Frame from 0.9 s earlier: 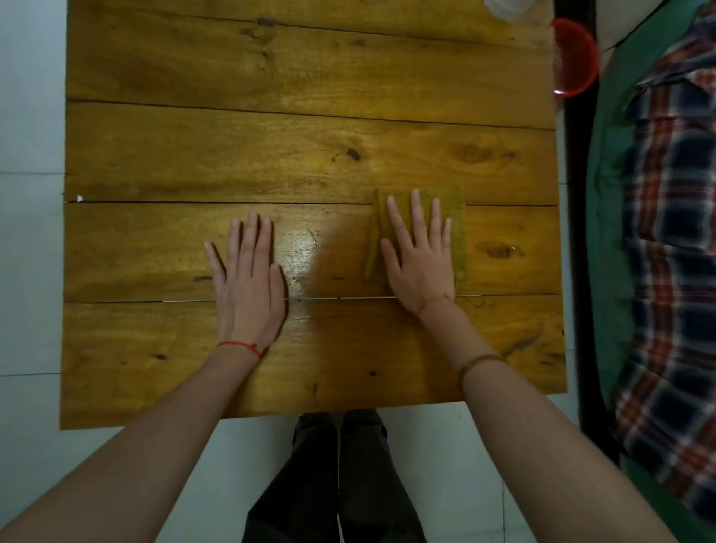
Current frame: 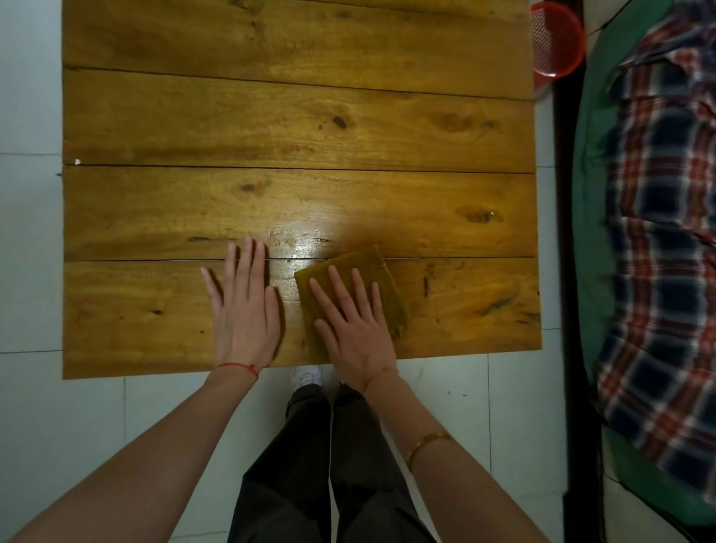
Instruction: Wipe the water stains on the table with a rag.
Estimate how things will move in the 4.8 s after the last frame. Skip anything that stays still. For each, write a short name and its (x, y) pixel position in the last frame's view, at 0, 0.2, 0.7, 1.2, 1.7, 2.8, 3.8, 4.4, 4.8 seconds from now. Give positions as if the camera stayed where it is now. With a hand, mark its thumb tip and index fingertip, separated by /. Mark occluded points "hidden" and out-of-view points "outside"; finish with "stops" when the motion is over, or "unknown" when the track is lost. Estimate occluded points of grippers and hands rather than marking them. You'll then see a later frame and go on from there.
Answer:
mustard yellow rag: (350, 302) (394, 271) (372, 207) (367, 122) (369, 78) (390, 159) (402, 217) (318, 306) (320, 312)
left hand: (267, 285)/(255, 244) (265, 277)/(255, 237) (259, 188)/(247, 146) (260, 156)/(248, 118) (260, 160)/(248, 123) (259, 156)/(250, 118) (269, 272)/(261, 234) (275, 317)/(260, 290) (301, 326)/(273, 332)
right hand: (320, 320)/(319, 280) (372, 273)/(378, 235) (351, 209)/(358, 171) (346, 130)/(351, 94) (347, 84)/(355, 49) (369, 166)/(376, 130) (374, 213)/(392, 179) (303, 312)/(303, 274) (366, 309)/(382, 311)

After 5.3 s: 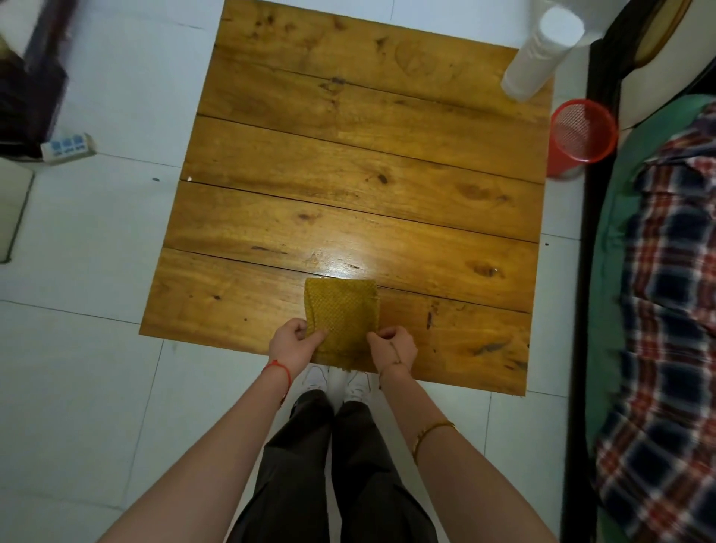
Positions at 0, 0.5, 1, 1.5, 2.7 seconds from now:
mustard yellow rag: (341, 322) (339, 321) (331, 286) (278, 147) (245, 20)
left hand: (333, 330)/(315, 336) (325, 337)/(302, 325) (324, 301)/(322, 282) (254, 153)/(256, 137) (211, 60)/(203, 37)
right hand: (373, 334)/(379, 333) (363, 334)/(373, 336) (352, 293)/(338, 309) (296, 144)/(305, 152) (292, 59)/(295, 59)

